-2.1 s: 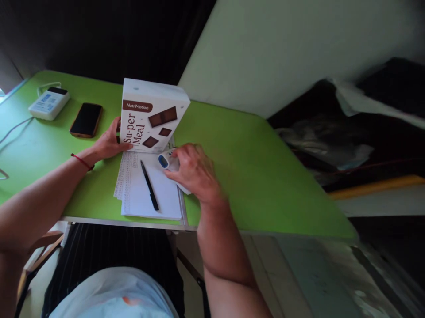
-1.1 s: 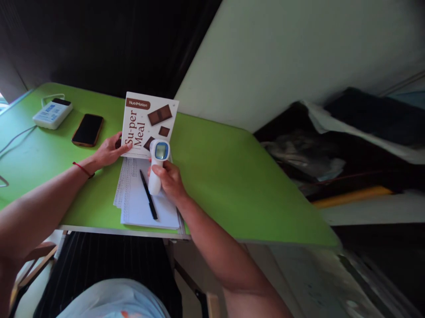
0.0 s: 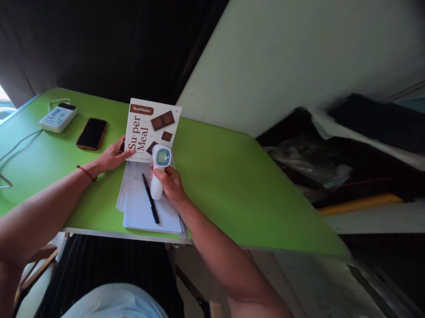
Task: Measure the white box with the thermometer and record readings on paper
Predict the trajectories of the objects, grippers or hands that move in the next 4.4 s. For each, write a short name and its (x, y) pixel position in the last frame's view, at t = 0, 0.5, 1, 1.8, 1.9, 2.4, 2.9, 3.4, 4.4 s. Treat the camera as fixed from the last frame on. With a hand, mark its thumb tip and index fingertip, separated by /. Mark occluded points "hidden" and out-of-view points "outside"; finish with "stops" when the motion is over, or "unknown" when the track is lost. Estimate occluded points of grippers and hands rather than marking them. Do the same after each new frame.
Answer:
white and blue infrared thermometer: (159, 169) (160, 169) (160, 168) (163, 171) (166, 175) (177, 177) (176, 179) (180, 182) (180, 182)
black pen: (151, 199) (151, 199) (151, 199) (151, 199) (151, 199) (151, 199) (151, 199) (154, 197) (168, 180)
right hand: (151, 168)/(150, 170) (151, 168)/(150, 169) (151, 168)/(150, 169) (154, 174)/(156, 175) (157, 180)/(159, 179) (169, 181)/(175, 180) (166, 177)/(174, 177) (147, 189)/(140, 183) (144, 178)/(148, 179)

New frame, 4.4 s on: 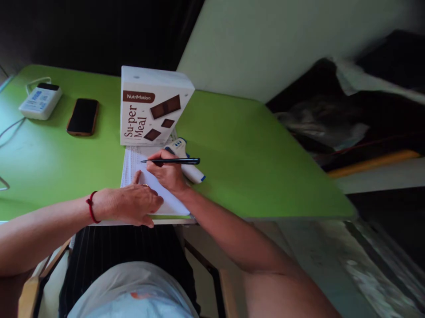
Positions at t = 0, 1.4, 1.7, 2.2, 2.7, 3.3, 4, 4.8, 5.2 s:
black pen: (171, 161) (171, 161) (169, 161) (170, 161) (171, 161) (175, 159) (174, 160) (173, 160) (188, 164)
left hand: (150, 227)/(148, 216) (150, 227)/(147, 216) (150, 226)/(146, 216) (150, 227)/(146, 216) (150, 225)/(145, 216) (151, 227)/(146, 217) (151, 225)/(146, 216) (150, 226)/(146, 216) (146, 217)/(143, 209)
right hand: (145, 162)/(149, 162) (144, 162)/(149, 167) (143, 162)/(149, 167) (143, 161)/(150, 167) (145, 163)/(151, 167) (149, 160)/(153, 165) (147, 162)/(153, 166) (147, 161)/(152, 165) (153, 153)/(154, 156)

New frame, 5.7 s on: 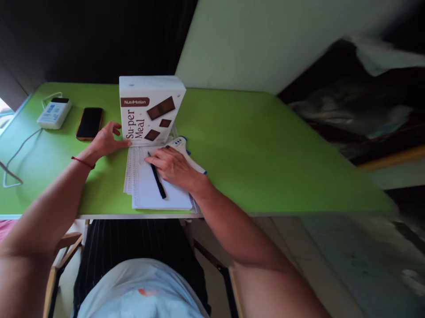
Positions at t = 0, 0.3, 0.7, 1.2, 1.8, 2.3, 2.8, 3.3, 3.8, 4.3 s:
white and blue infrared thermometer: (185, 155) (183, 156) (180, 139) (157, 149) (157, 149) (157, 149) (157, 150) (182, 158) (185, 159) (189, 162)
left hand: (129, 146)/(121, 133) (131, 143)/(128, 121) (132, 133)/(129, 129) (133, 136)/(129, 131) (134, 139)/(130, 132) (133, 139)/(128, 132) (133, 140)/(129, 131) (131, 144)/(129, 125) (130, 149)/(129, 129) (125, 154)/(119, 135)
right hand: (159, 161)/(146, 161) (173, 157)/(184, 144) (167, 142)/(168, 146) (148, 148)/(153, 154) (147, 149)/(153, 154) (146, 148)/(153, 155) (147, 148)/(155, 154) (173, 166)/(177, 162) (176, 163)/(187, 162) (149, 167)/(144, 162)

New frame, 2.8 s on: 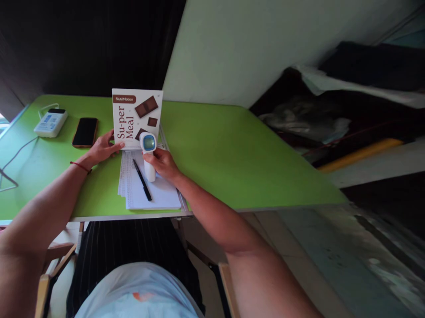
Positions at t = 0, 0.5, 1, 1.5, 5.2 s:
white and blue infrared thermometer: (149, 155) (171, 163) (174, 163) (178, 166) (178, 166)
black pen: (142, 180) (142, 180) (142, 180) (143, 179) (161, 167)
left hand: (127, 147)/(123, 139) (126, 151)/(123, 134) (125, 156)/(123, 138) (120, 160)/(114, 143) (139, 206)/(136, 181)
right hand: (140, 154)/(147, 160) (164, 171)/(168, 167) (168, 168)/(177, 167) (143, 172)/(137, 168) (143, 171)/(148, 175)

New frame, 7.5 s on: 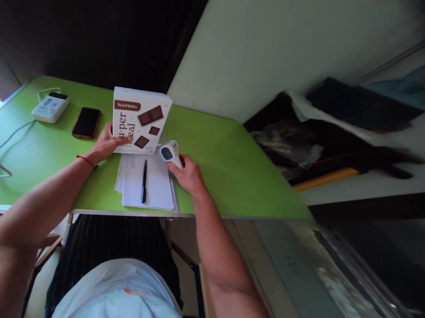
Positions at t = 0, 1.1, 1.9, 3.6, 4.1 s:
white Super Meal box: (139, 122) (131, 125) (131, 125) (131, 121) (132, 121)
white and blue infrared thermometer: (173, 156) (135, 162) (136, 163) (181, 174) (181, 174)
black pen: (144, 182) (144, 182) (144, 182) (144, 182) (178, 173)
left hand: (133, 140)/(126, 126) (128, 140)/(127, 134) (128, 141)/(127, 133) (115, 153)/(103, 140) (143, 220)/(136, 185)
right hand: (164, 162)/(173, 162) (126, 160)/(129, 163) (126, 160)/(130, 165) (158, 172)/(144, 173) (156, 169)/(155, 171)

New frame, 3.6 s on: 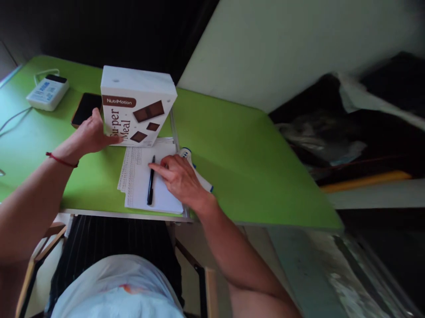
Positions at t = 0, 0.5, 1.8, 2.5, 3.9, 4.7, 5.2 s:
black pen: (151, 181) (188, 172) (171, 173) (171, 172) (176, 171) stops
left hand: (118, 145)/(105, 130) (146, 219)/(140, 181) (141, 221)/(148, 188) stops
right hand: (164, 169)/(149, 169) (163, 166)/(162, 168) (145, 171)/(149, 175) (146, 169)/(150, 175) (150, 169)/(153, 174) stops

